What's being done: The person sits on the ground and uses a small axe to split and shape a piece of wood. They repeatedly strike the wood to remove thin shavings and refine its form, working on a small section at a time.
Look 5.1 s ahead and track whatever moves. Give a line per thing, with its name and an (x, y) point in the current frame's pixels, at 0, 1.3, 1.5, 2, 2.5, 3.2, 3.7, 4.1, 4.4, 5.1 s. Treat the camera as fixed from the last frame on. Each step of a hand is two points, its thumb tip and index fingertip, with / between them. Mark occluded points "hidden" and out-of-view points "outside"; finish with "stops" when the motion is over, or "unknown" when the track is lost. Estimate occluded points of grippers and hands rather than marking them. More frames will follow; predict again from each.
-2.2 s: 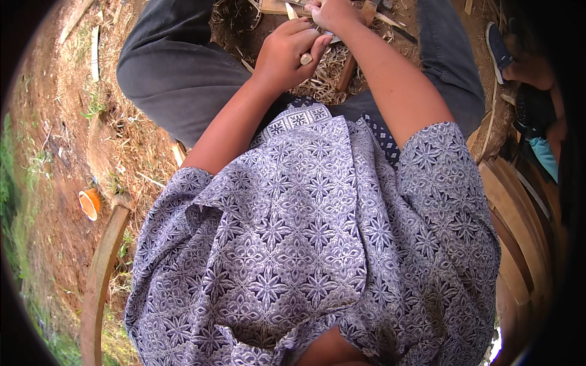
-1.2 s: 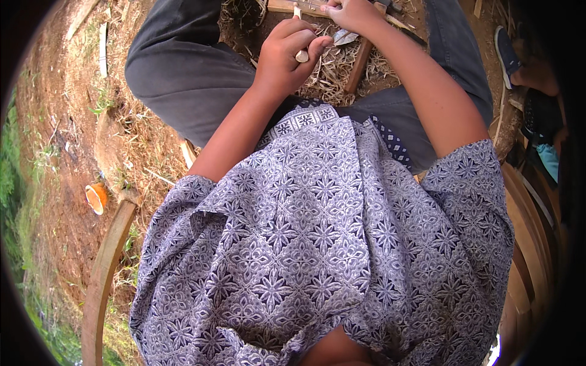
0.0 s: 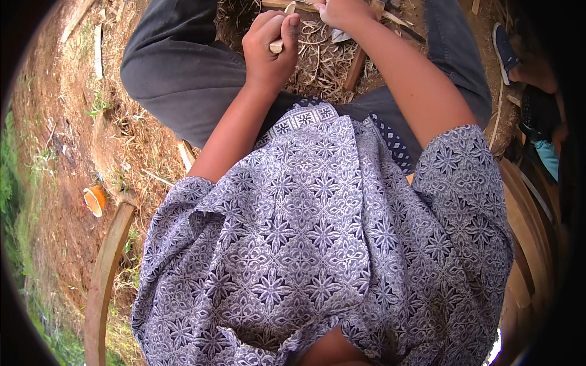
thin wooden stick: (282, 28) (270, 21) (274, 23) (275, 23) (281, 23) (282, 26) (283, 31) (252, 32) (259, 30) (254, 29)
curved knife with wooden handle: hidden hidden hidden hidden hidden (310, 2) (296, 3) (287, 10) (283, 6) (281, 4)
left hand: (294, 16)/(293, 26) (274, 8)/(280, 18) (280, 9)/(283, 20) (284, 10)/(282, 26) (291, 12)/(288, 20) (293, 16)/(287, 23) (299, 28)/(292, 32) (258, 22)/(259, 31) (264, 24)/(261, 31) (260, 23)/(256, 28)
right hand: (314, 2)/(328, 1) outside/(322, 2) (311, 0)/(318, 1) (318, 2)/(328, 6) outside/(327, 2) (317, 2)/(325, 3) (310, 6)/(316, 5) (296, 16)/(299, 11) stops

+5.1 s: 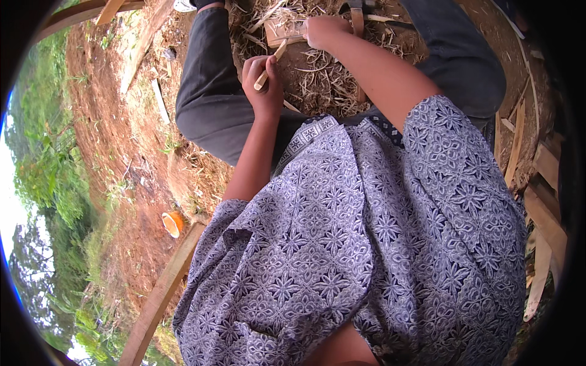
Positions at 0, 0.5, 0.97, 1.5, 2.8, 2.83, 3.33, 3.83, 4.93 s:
thin wooden stick: (271, 65) (264, 64) (269, 61) (268, 59) (272, 58) (271, 59) (269, 57) (266, 59) (284, 56)
curved knife with wooden handle: (297, 32) (298, 34) (298, 29) (302, 29) (310, 26) (309, 25) (305, 27) (303, 33) (300, 30)
left hand: (273, 58)/(273, 63) (268, 61)/(267, 63) (271, 58)/(270, 59) (270, 57)/(271, 56) (277, 51)/(273, 52) (277, 51)/(273, 52) (274, 48)/(271, 50) (268, 46)/(270, 52) (299, 47)/(286, 54)
right hand: (313, 36)/(317, 32) (305, 40)/(309, 33) (312, 31)/(318, 28) (322, 33)/(323, 30) (322, 29)/(332, 29) (322, 28)/(331, 28) (316, 31)/(321, 27) (312, 33)/(319, 30) (312, 31)/(314, 25)

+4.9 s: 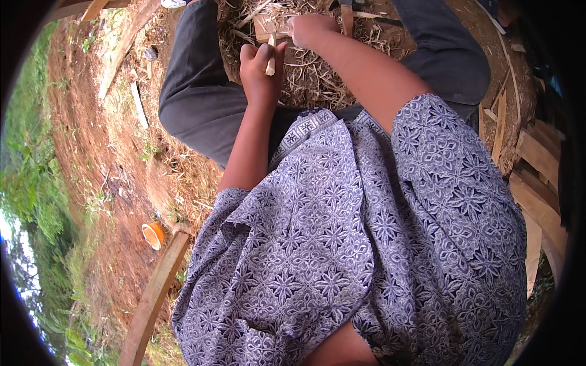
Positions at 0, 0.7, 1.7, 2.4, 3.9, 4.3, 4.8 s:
thin wooden stick: (271, 55) (255, 60) (249, 33) (245, 35) (250, 37) (249, 39) (244, 33)
curved knife with wooden handle: (284, 32) (318, 20) (315, 14) (294, 33) (260, 42) (259, 45) (256, 42)
left hand: (286, 47)/(273, 54) (210, 52)/(234, 57) (242, 33)/(238, 29) (228, 30)/(227, 27) (236, 35)/(233, 34) (233, 38)/(232, 38) (248, 35)/(243, 39)
right hand: (295, 33)/(298, 27) (308, 32)/(317, 40) (314, 27)/(310, 30) (302, 56)/(299, 30) (273, 60)/(264, 41) (273, 65)/(264, 46) (272, 58)/(268, 39)

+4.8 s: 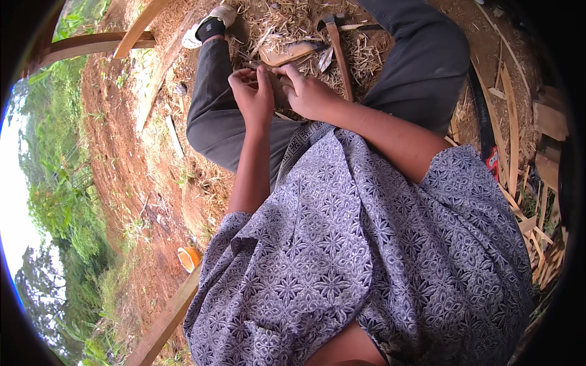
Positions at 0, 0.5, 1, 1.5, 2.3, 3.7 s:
curved knife with wooden handle: (269, 73) (250, 79) (242, 74) (245, 63) (251, 61) (256, 56)
hammer with wooden handle: (339, 55) (339, 55) (346, 50) (248, 54) (220, 65) (341, 79)
left hand: (261, 68)/(258, 72) (259, 89)/(270, 99) (240, 88)/(239, 107) (243, 76)/(237, 99) (247, 74)/(240, 97) (252, 81)/(244, 62)
right hand: (285, 87)/(279, 69) (318, 59)/(326, 61) (338, 49)/(349, 51) (285, 53)/(286, 57) (276, 56)/(273, 54) (335, 82)/(340, 80)

